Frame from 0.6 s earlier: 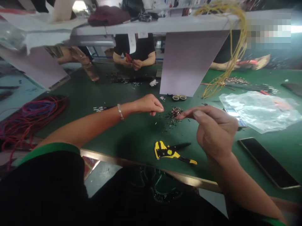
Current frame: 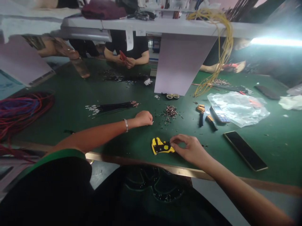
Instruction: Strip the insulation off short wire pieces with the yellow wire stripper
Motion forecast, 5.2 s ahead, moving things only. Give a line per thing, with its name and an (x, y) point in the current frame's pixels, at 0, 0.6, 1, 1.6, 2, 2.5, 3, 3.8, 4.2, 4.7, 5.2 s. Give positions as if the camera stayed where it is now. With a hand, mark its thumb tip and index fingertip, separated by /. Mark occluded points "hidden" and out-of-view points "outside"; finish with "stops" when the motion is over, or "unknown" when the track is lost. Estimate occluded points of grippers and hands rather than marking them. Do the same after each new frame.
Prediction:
yellow and black wire stripper: (164, 148) (164, 148) (164, 148) (164, 148) (164, 148) (164, 148) (164, 148) (164, 148) (166, 150) (176, 122) (173, 131)
short black wire with white tip: (152, 122) (150, 115) (145, 113) (144, 111) (147, 113) (153, 123) (155, 130) (150, 119) (147, 117) (146, 117) (148, 114)
left hand: (152, 124)/(151, 124) (153, 112)/(153, 113) (147, 110)/(147, 111) (149, 113)/(149, 112) (148, 112)/(147, 111) (143, 115)/(145, 114) (153, 130)/(153, 135) (148, 121)/(150, 122) (146, 118)/(148, 119) (146, 118)/(147, 119) (147, 116)/(149, 117)
right hand: (173, 144)/(170, 144) (152, 122)/(151, 123) (147, 122)/(147, 124) (147, 119)/(147, 122) (151, 119)/(150, 122) (154, 124)/(154, 127) (157, 131)/(157, 133) (169, 148)/(166, 134) (173, 150)/(169, 140) (176, 125)/(168, 123) (166, 138)/(163, 129)

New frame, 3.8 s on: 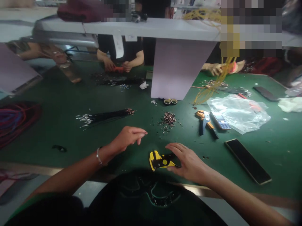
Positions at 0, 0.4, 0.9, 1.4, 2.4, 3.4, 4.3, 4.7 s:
yellow and black wire stripper: (163, 161) (165, 162) (174, 134) (171, 142) (168, 138) (167, 139) (167, 141) (165, 141)
left hand: (144, 135)/(147, 135) (142, 132)/(144, 132) (142, 133)/(144, 133) (143, 131)/(146, 131) (145, 128)/(148, 128) (144, 130)/(152, 129) (143, 132)/(151, 130) (144, 130)/(149, 129)
right hand: (169, 165)/(164, 149) (173, 165)/(168, 154) (176, 144)/(167, 139) (165, 155)/(162, 144) (164, 156)/(155, 143) (162, 157)/(154, 147) (157, 153)/(157, 152) (155, 153)/(159, 153)

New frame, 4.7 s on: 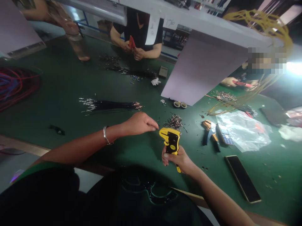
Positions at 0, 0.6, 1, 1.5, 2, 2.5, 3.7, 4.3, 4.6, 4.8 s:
yellow and black wire stripper: (172, 144) (170, 146) (173, 144) (178, 144) (175, 145) (169, 147) (163, 148) (167, 144) (167, 146) (169, 144)
short black wire with white tip: (158, 129) (156, 126) (157, 126) (149, 122) (155, 117) (154, 121) (151, 124) (152, 125) (153, 123) (155, 125)
left hand: (155, 130)/(160, 130) (154, 125)/(156, 128) (156, 126)/(158, 127) (146, 125)/(149, 124) (157, 117)/(162, 117) (155, 118)/(161, 119) (156, 124)/(156, 129) stops
right hand: (164, 156)/(166, 156) (162, 155)/(165, 156) (164, 153)/(167, 154) (166, 153)/(168, 154) (165, 155)/(167, 156) (160, 157)/(163, 159) (158, 161)/(161, 162) (161, 157)/(162, 157) (160, 160)/(162, 159) (163, 158)/(163, 158)

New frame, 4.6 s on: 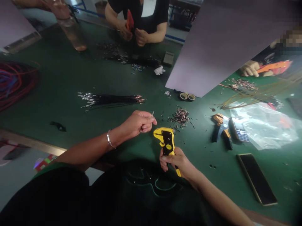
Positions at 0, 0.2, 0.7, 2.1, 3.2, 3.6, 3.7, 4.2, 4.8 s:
yellow and black wire stripper: (168, 144) (171, 142) (170, 143) (171, 145) (169, 149) (172, 146) (176, 146) (176, 144) (177, 148)
short black wire with white tip: (153, 119) (155, 121) (154, 120) (153, 120) (152, 121) (151, 117) (154, 115) (156, 120) (160, 130)
left hand: (155, 119)/(154, 124) (157, 121)/(155, 126) (156, 120)/(154, 125) (154, 120)/(154, 124) (156, 121)/(154, 126) (153, 117)/(156, 119) (151, 114)/(155, 114) (156, 125)/(164, 118) (157, 130)/(158, 136)
right hand: (161, 159)/(163, 158) (164, 158)/(164, 157) (162, 157)/(163, 156) (163, 161)/(164, 158) (161, 166)/(163, 162) (168, 165)/(168, 161) (168, 164)/(169, 160) (169, 162)/(170, 158) (169, 165)/(169, 160)

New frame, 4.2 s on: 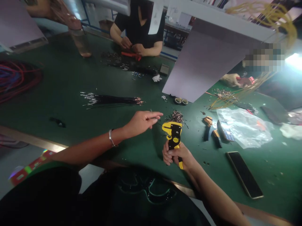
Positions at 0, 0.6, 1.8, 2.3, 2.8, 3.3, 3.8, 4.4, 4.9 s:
yellow and black wire stripper: (175, 137) (175, 141) (174, 139) (174, 141) (173, 141) (171, 142) (172, 143) (172, 142) (173, 144)
short black wire with white tip: (157, 116) (160, 125) stops
left hand: (157, 120)/(164, 115) (157, 126)/(158, 131) (158, 127)/(162, 130) (157, 128)/(158, 135) (158, 129)/(159, 133) (157, 128)/(159, 131) (157, 128)/(159, 132) stops
right hand: (169, 153)/(169, 151) (169, 156)/(168, 153) (170, 156)/(165, 149) (167, 155)/(164, 151) (166, 153)/(165, 153) (163, 153)/(164, 153) (163, 157)/(165, 155) (164, 158)/(166, 154) (166, 158)/(166, 154)

